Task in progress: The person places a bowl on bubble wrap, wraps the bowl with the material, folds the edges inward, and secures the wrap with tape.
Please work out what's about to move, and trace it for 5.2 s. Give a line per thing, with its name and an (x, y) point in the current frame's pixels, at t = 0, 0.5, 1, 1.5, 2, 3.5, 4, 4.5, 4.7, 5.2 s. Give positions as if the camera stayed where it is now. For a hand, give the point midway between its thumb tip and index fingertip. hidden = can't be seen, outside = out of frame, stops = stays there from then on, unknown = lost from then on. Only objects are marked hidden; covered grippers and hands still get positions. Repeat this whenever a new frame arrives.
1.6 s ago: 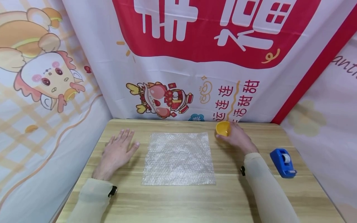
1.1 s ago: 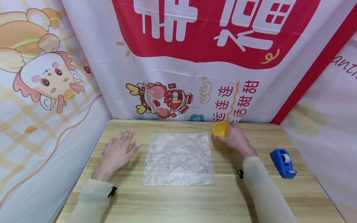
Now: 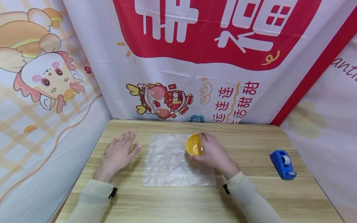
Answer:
small yellow bowl: (196, 145) (185, 153) (180, 155) (184, 153) (191, 150) (195, 150) stops
clear bubble wrap sheet: (178, 160) (178, 160) (178, 160) (181, 158) (188, 155) stops
right hand: (192, 145) (181, 152) (176, 154) (180, 152) (187, 149) (206, 154) (208, 162) (209, 172) stops

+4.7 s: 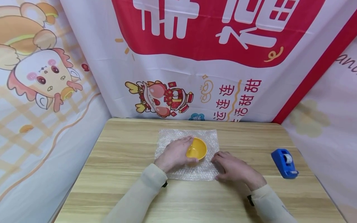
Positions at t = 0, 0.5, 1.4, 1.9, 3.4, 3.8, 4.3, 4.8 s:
left hand: (193, 148) (192, 149) (193, 148) (193, 149) (190, 149) (199, 163) (196, 162) (195, 161)
right hand: (210, 171) (210, 171) (215, 156) (209, 149) (198, 147) (199, 147) (201, 139) (210, 133)

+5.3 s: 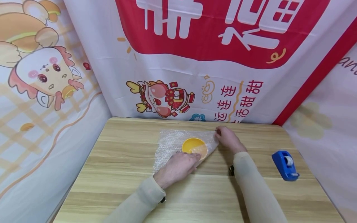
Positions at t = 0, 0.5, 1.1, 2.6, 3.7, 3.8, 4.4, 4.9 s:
right hand: (212, 132) (211, 131) (210, 131) (199, 133) (191, 145) (192, 144) (193, 143) (195, 142)

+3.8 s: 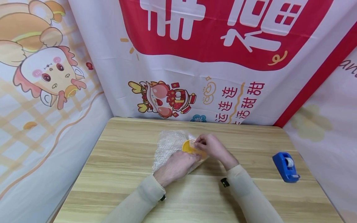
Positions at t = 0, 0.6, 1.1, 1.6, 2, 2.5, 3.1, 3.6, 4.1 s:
clear bubble wrap sheet: (181, 149) (180, 149) (180, 149) (181, 157) stops
left hand: (196, 162) (196, 162) (196, 161) (184, 150) (171, 139) (164, 132) (163, 134) (162, 136) (167, 133)

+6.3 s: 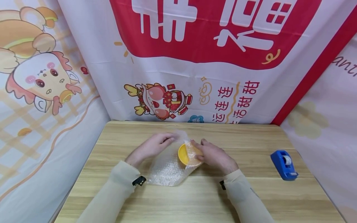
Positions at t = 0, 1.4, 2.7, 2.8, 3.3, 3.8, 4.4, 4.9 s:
clear bubble wrap sheet: (177, 159) (184, 162) (185, 162) (184, 162) (182, 163) (182, 163) (183, 164) (186, 163)
left hand: (174, 138) (191, 158) (188, 162) (185, 160) (173, 157) (164, 164) (162, 178) (169, 174)

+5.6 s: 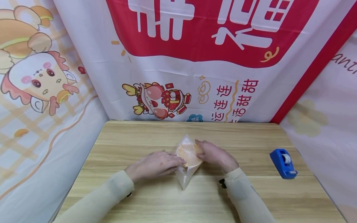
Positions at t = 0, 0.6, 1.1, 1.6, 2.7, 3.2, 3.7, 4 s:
left hand: (179, 167) (179, 155) (182, 153) (182, 153) (185, 159) (182, 167) (178, 162) (177, 163)

